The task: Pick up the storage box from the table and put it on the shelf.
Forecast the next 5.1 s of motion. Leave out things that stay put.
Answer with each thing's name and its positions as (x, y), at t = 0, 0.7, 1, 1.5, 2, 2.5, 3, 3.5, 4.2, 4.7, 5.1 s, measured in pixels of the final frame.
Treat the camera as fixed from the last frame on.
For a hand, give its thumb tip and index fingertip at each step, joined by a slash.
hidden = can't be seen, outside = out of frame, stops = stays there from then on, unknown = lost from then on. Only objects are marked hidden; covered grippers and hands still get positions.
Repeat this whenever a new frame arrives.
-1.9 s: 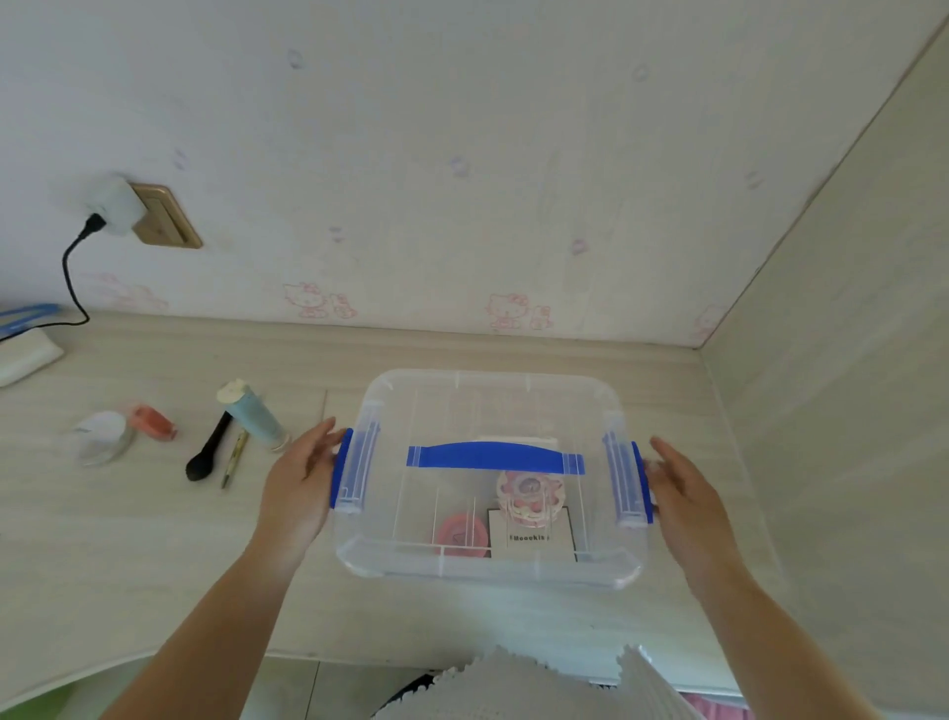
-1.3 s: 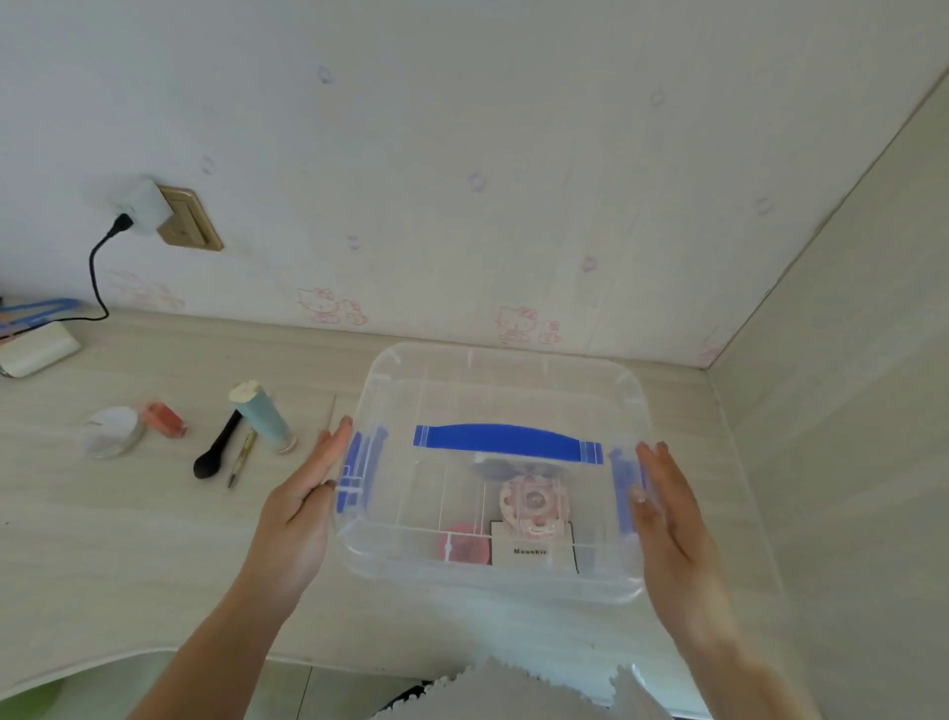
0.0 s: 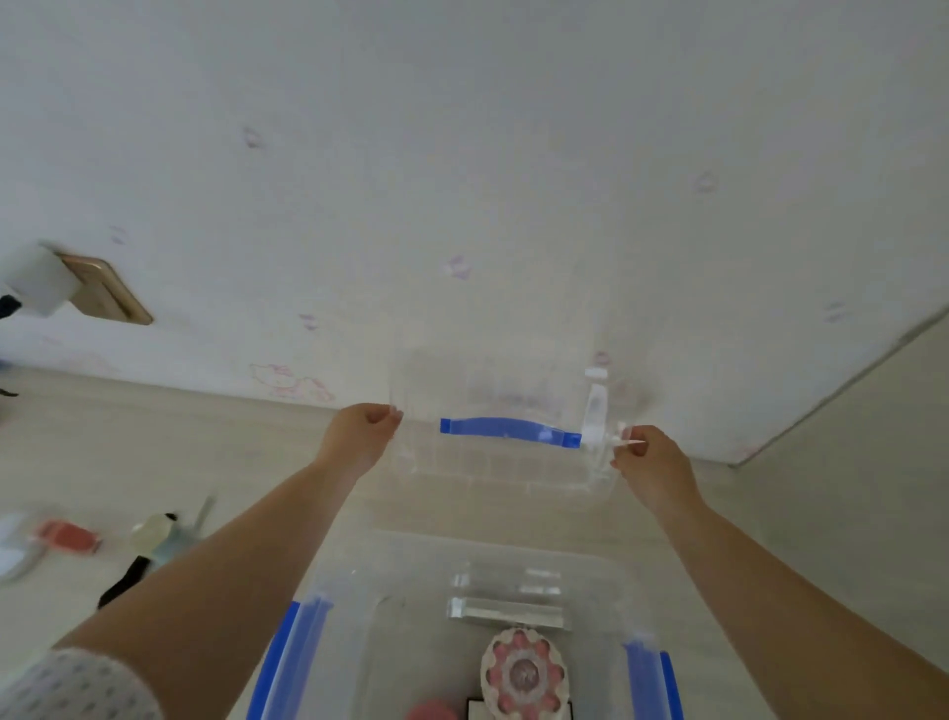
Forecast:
round pink blush compact: (433, 711) (433, 711) (433, 711) (433, 711) outside outside (396, 684) outside outside outside outside
pink and white cake-shaped compact: (523, 675) (523, 675) (523, 675) (523, 675) (509, 690) (516, 709) (487, 708) outside (13, 718) (0, 682) outside
left hand: (397, 410)/(396, 427) (401, 411)/(394, 395) (393, 415)/(390, 396) outside/(460, 704) outside/(448, 684) outside/(440, 685) (384, 698)/(392, 651) outside outside outside outside
right hand: (616, 452)/(614, 442) (621, 447)/(634, 430) (649, 452)/(665, 423) (508, 698)/(486, 631) (524, 690)/(491, 643) outside/(497, 659) outside/(443, 639) outside outside/(22, 637) outside/(17, 610) outside/(15, 608)

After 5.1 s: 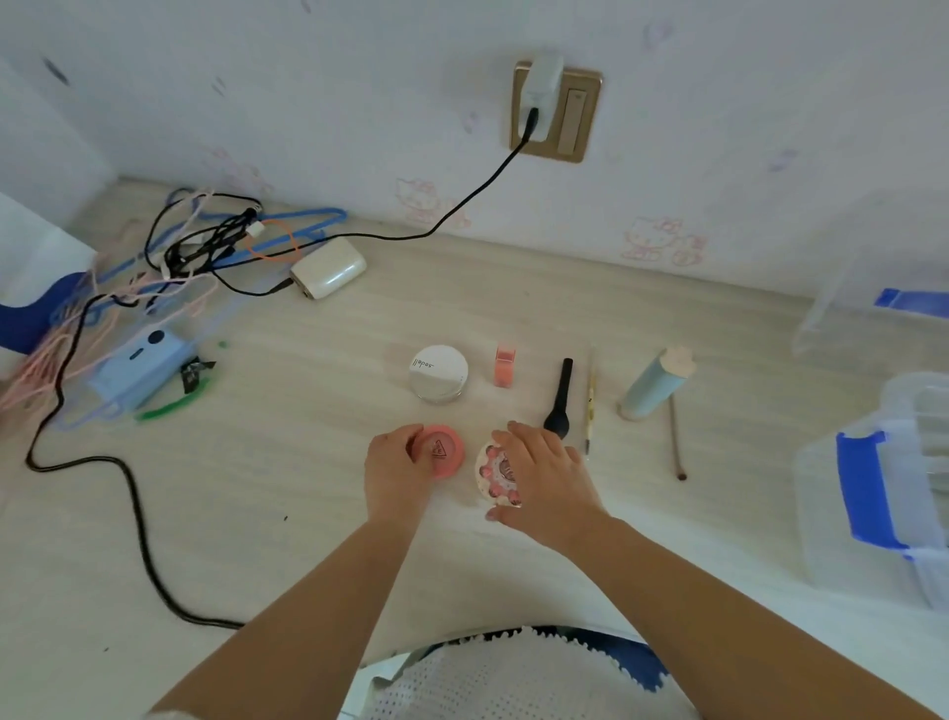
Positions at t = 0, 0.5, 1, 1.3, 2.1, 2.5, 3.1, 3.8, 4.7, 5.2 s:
ornate white and blue palette: outside outside outside outside outside outside (678, 452) (602, 513) (597, 497) (589, 485)
cream Moonkiss palette with black border: outside outside outside outside outside outside (907, 484) (670, 540) (670, 529) (657, 514)
left hand: (425, 449)/(433, 445) (681, 369)/(695, 344) outside outside (928, 474)/(926, 468) outside (682, 485)/(674, 491) (582, 582)/(610, 539) (607, 570)/(614, 526) (600, 569)/(608, 514)
right hand: (484, 508)/(494, 420) (737, 423)/(766, 379) outside outside outside outside (940, 473)/(924, 449) (689, 532)/(691, 514) (687, 523)/(703, 541) (684, 511)/(697, 526)

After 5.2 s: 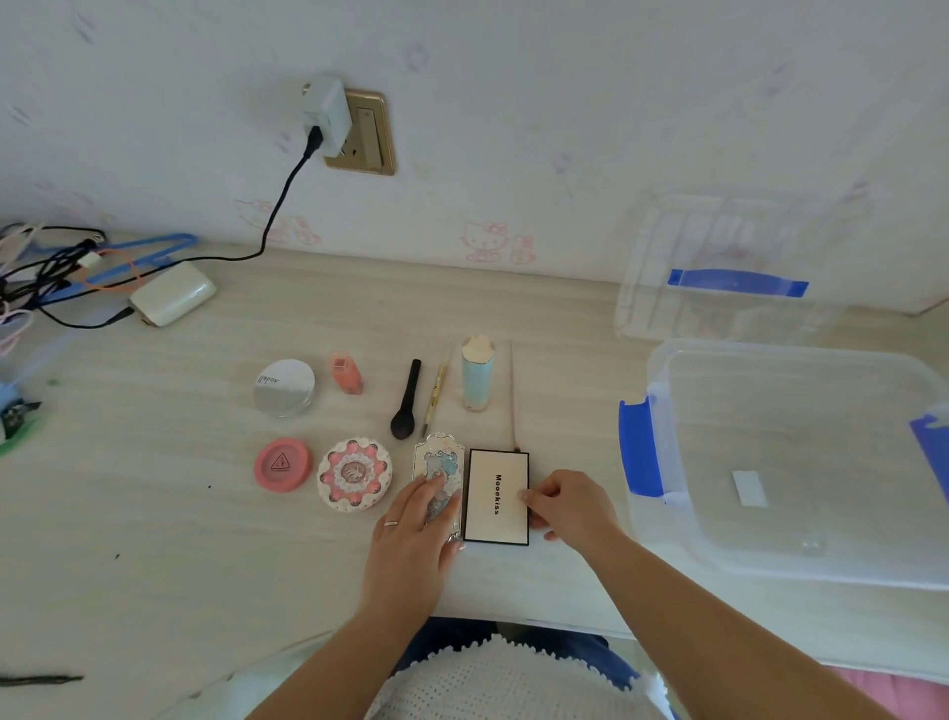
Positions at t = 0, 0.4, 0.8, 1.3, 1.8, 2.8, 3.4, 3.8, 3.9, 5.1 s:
clear storage box with blue latches: (789, 460) (789, 460) (789, 460) (789, 460) (789, 460) (789, 460) (789, 460) (789, 460) (789, 460) (808, 470)
clear lid with blue handle: (737, 276) (737, 276) (737, 276) (737, 276) (742, 274) (835, 443) (835, 450) (829, 461) (829, 461) (814, 443)
left hand: (453, 557)/(456, 503) (504, 487)/(513, 450) (682, 275)/(700, 256) (669, 229)/(617, 219) (664, 247)/(628, 234) (675, 452)/(725, 421) (685, 474)/(720, 458) (678, 480)/(713, 443) (671, 465)/(714, 433) (697, 423)/(676, 378)
right hand: (520, 489)/(532, 502) (532, 450)/(529, 455) (815, 273)/(819, 267) (873, 249)/(879, 247) (883, 261)/(863, 250) outside outside outside outside outside

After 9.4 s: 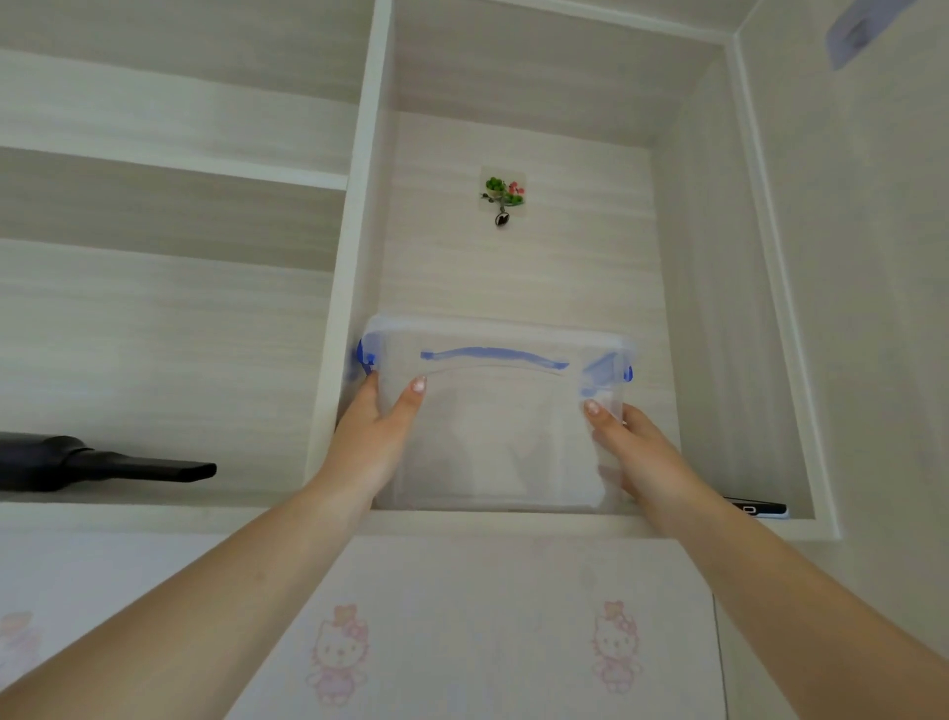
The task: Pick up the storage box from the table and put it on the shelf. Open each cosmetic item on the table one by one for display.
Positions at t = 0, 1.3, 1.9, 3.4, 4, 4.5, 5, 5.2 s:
clear storage box with blue latches: (497, 423) (417, 540) hidden hidden hidden hidden hidden hidden
left hand: (415, 375)/(408, 355) outside unknown
right hand: (587, 398)/(588, 398) outside outside unknown

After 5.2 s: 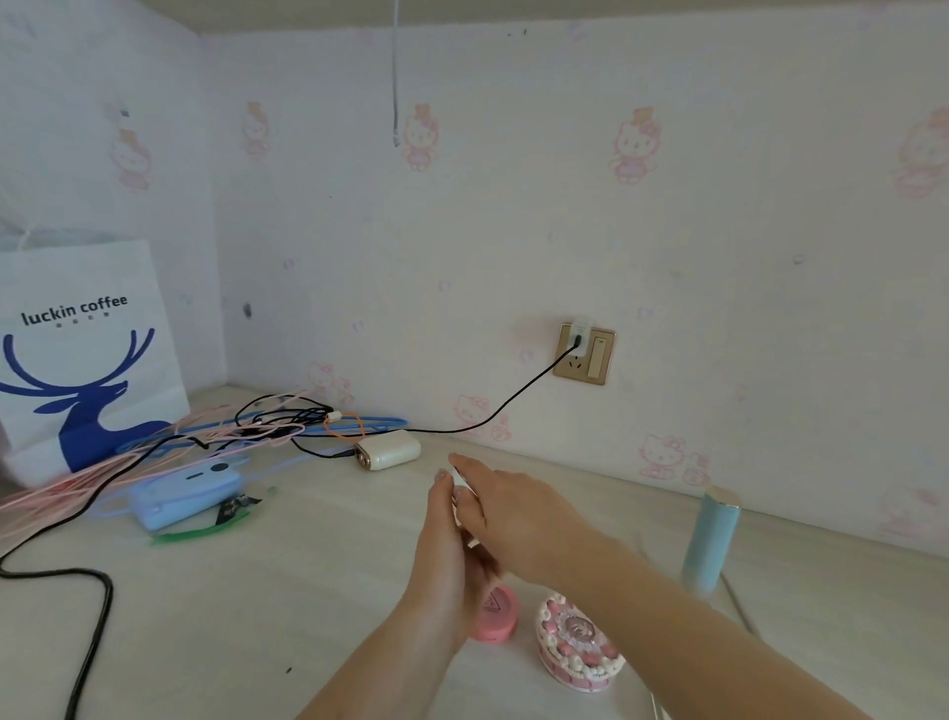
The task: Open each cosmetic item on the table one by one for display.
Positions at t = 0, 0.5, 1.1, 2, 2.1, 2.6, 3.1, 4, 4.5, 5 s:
small coral lip tint bottle: (555, 537) (555, 537) (555, 537) (555, 537) (555, 537) (555, 537) (552, 524) (569, 506) (567, 511) (569, 515)
left hand: (454, 469)/(501, 478) (420, 471)/(470, 487) (470, 544)/(456, 495) (472, 547)/(451, 509) (472, 547)/(450, 511) (480, 512)/(454, 459) (536, 546)/(526, 496) (576, 521)/(571, 500) (562, 527)/(567, 505) (563, 537)/(568, 519)
right hand: (454, 484)/(447, 445) (482, 434)/(467, 427) (518, 450)/(497, 447) (518, 474)/(508, 471) (513, 474)/(507, 466) (550, 467)/(542, 462) (558, 513)/(543, 493) (570, 481)/(600, 490) (577, 493)/(597, 509) (581, 510)/(586, 506)

